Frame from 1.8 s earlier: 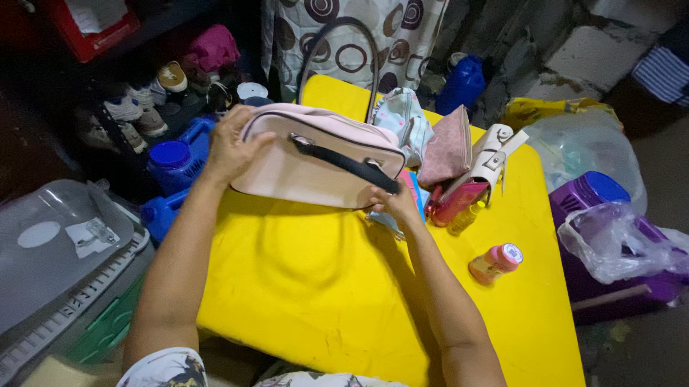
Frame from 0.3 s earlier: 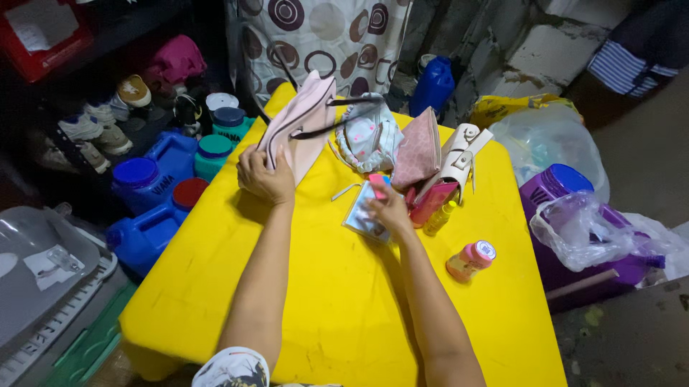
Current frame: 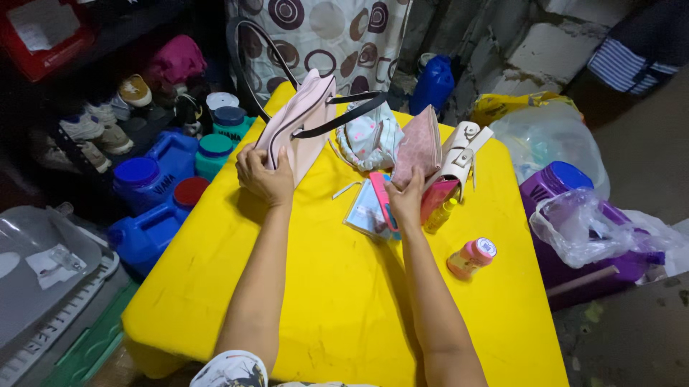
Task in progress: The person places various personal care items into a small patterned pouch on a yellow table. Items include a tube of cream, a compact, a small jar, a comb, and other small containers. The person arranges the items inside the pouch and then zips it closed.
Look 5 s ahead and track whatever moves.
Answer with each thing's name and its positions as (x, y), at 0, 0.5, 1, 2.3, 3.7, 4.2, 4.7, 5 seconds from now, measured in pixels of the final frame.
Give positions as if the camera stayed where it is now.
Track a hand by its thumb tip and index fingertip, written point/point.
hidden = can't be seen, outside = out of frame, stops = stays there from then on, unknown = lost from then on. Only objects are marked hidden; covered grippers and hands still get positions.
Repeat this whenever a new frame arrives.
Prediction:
light blue patterned pouch: (368, 134) (368, 134) (368, 134) (345, 160) (332, 195) stops
left hand: (282, 148)/(266, 158) (269, 128)/(260, 143) (295, 125)/(284, 133) (306, 149)/(322, 161) (302, 191)/(300, 190) (312, 210)/(305, 200) (319, 205)/(324, 191) (318, 203)/(323, 194)
right hand: (387, 182)/(418, 164) (390, 184)/(420, 169) (389, 181)/(416, 163) (335, 195)/(328, 165) (366, 227)/(378, 207) (329, 202)/(325, 193) (330, 205)/(330, 200) (333, 209)/(330, 199)

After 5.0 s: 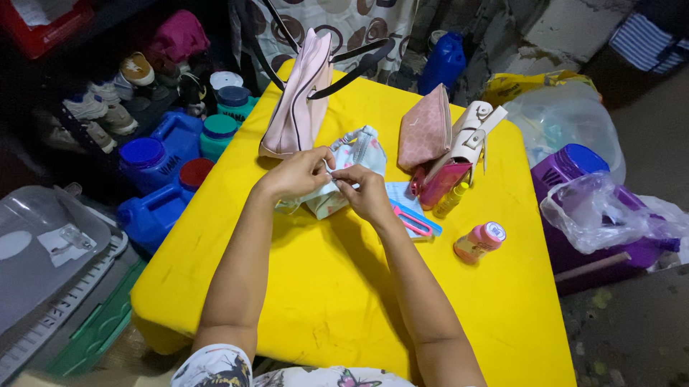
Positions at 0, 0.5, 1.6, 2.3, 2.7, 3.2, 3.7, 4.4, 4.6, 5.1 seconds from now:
light blue patterned pouch: (340, 170) (342, 168) (338, 178) (338, 180) (349, 180) (348, 184) (351, 178) stops
left hand: (324, 178)/(329, 168) (337, 184)/(333, 169) (298, 179)/(301, 169) (291, 169)/(292, 153) (321, 166)/(336, 166) (319, 163)/(323, 157) (321, 166)/(334, 146) (321, 164)/(337, 152) (320, 163)/(342, 151) (322, 168)/(338, 158)
right hand: (339, 184)/(336, 174) (336, 183)/(338, 175) (374, 165)/(375, 163) (403, 165)/(405, 165) (405, 167)/(407, 165) (405, 170)/(408, 168) (400, 162)/(403, 159) (401, 172)/(406, 170) (401, 171)/(405, 168) (405, 165)/(412, 165)

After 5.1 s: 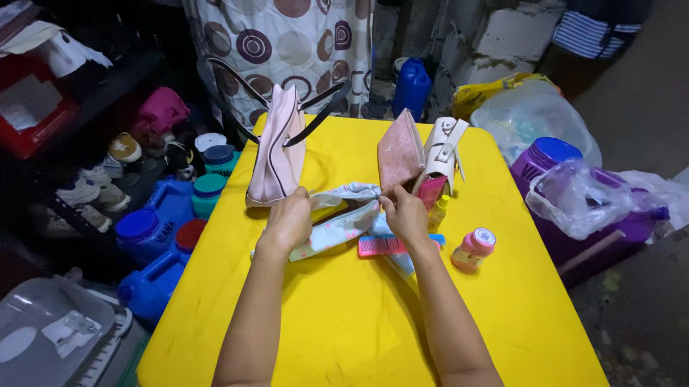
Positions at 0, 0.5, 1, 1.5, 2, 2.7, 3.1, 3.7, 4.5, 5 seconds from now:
light blue patterned pouch: (336, 218) (336, 219) (330, 220) (326, 221) (322, 223) (320, 221) (322, 222) (322, 229) (328, 223) (327, 220)
clear square case with label: hidden hidden hidden hidden hidden hidden (321, 200) (331, 206) (396, 197) (387, 224)
left hand: (301, 217)/(316, 204) (303, 218)/(315, 199) (307, 208)/(316, 195) (307, 218)/(313, 188) (322, 226)/(315, 188) (316, 233)/(312, 187) (315, 233)/(312, 187) (322, 230)/(311, 186) (315, 230)/(311, 199) (315, 227)/(302, 185)
right hand: (381, 198)/(388, 196) (380, 199)/(383, 196) (361, 211)/(355, 201) (338, 229)/(345, 229) (337, 224)/(329, 212) (320, 219)/(316, 201) (325, 217)/(314, 207) (359, 207)/(358, 193) (419, 194)/(421, 176) (412, 198)/(417, 180)

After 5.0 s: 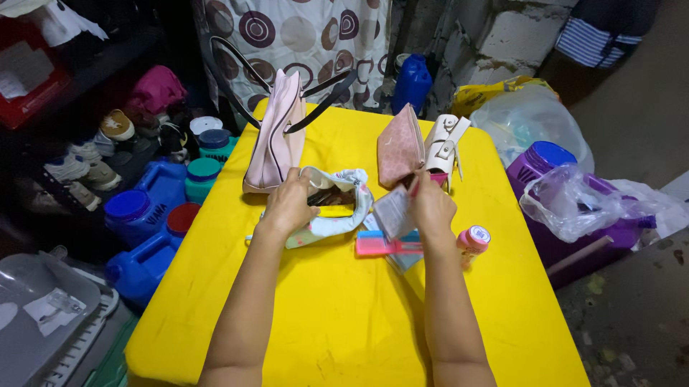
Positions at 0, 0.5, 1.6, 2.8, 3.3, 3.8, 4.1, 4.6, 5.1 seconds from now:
clear square case with label: (395, 213) (387, 224) stops
yellow cream tube: (334, 212) (334, 212) hidden (327, 200) (341, 184) (405, 214) (410, 226) stops
left hand: (316, 214)/(306, 170) (316, 214)/(311, 174) (319, 219)/(315, 182) (321, 219)/(318, 178) (317, 216)/(317, 183) stops
right hand: (415, 190)/(421, 172) (340, 220)/(341, 217) (344, 219)/(335, 198) (332, 197)/(339, 194) (371, 178)/(370, 176) (407, 180)/(409, 179) (400, 192)/(401, 189) (401, 195)/(400, 192) (399, 198)/(396, 198)

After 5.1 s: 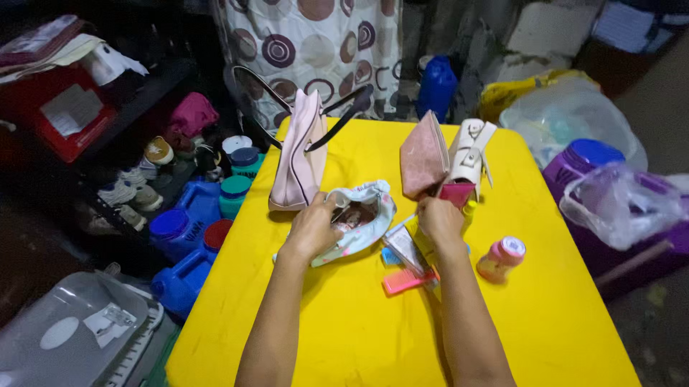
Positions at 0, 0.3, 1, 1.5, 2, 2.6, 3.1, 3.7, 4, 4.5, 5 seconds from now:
light blue patterned pouch: (353, 221) (350, 220) (343, 223) (344, 224) (348, 224) (351, 222) (351, 222) (351, 221) (352, 224) (340, 222) (336, 221)
yellow cream tube: (426, 245) (421, 237) (458, 279) stops
round patterned compact mirror: hidden hidden hidden hidden (377, 199) (414, 223) (404, 230) (407, 216) (410, 222) (411, 229) (411, 229)
left hand: (337, 235)/(336, 203) (335, 234)/(333, 200) (339, 226)/(333, 201) (332, 222)/(335, 208) (328, 228)/(329, 203) (329, 228)/(330, 199) (328, 227)/(329, 200) (336, 226)/(330, 198) (336, 226)/(330, 200) (321, 225)/(314, 187) (336, 225)/(324, 190)
right hand: (421, 208)/(419, 208) (415, 205)/(413, 198) (350, 233)/(342, 227) (346, 239)/(334, 232) (386, 198)/(389, 195) (427, 212)/(421, 204) (410, 217)/(414, 208) (405, 210)/(413, 209) (426, 210)/(418, 200) (348, 229)/(344, 223) (359, 225)/(358, 221)

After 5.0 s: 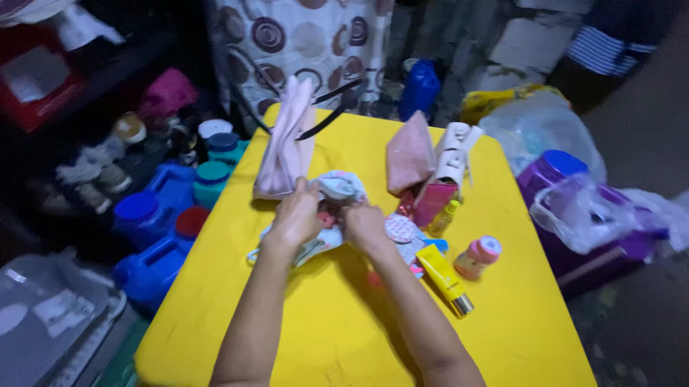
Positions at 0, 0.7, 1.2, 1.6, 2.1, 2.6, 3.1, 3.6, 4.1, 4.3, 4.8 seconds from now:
small pink square compact: (326, 218) hidden hidden hidden (349, 211) (396, 193) (381, 205) stops
left hand: (324, 221)/(315, 185) (332, 221)/(324, 195) (328, 221)/(327, 199) (325, 222)/(325, 198) (321, 217)/(323, 194) (315, 217)/(321, 190) (317, 220)/(321, 189) (321, 214)/(324, 191) (319, 208)/(327, 191) (330, 218)/(325, 199) (328, 214)/(328, 202)
right hand: (345, 223)/(344, 220) (333, 225)/(331, 211) (331, 224)/(332, 213) (329, 227)/(326, 216) (357, 213)/(360, 200) (405, 189)/(413, 185) (389, 203)/(398, 188) (386, 195)/(389, 189) (344, 235)/(342, 224) (348, 226)/(348, 223) (346, 227)/(348, 227)

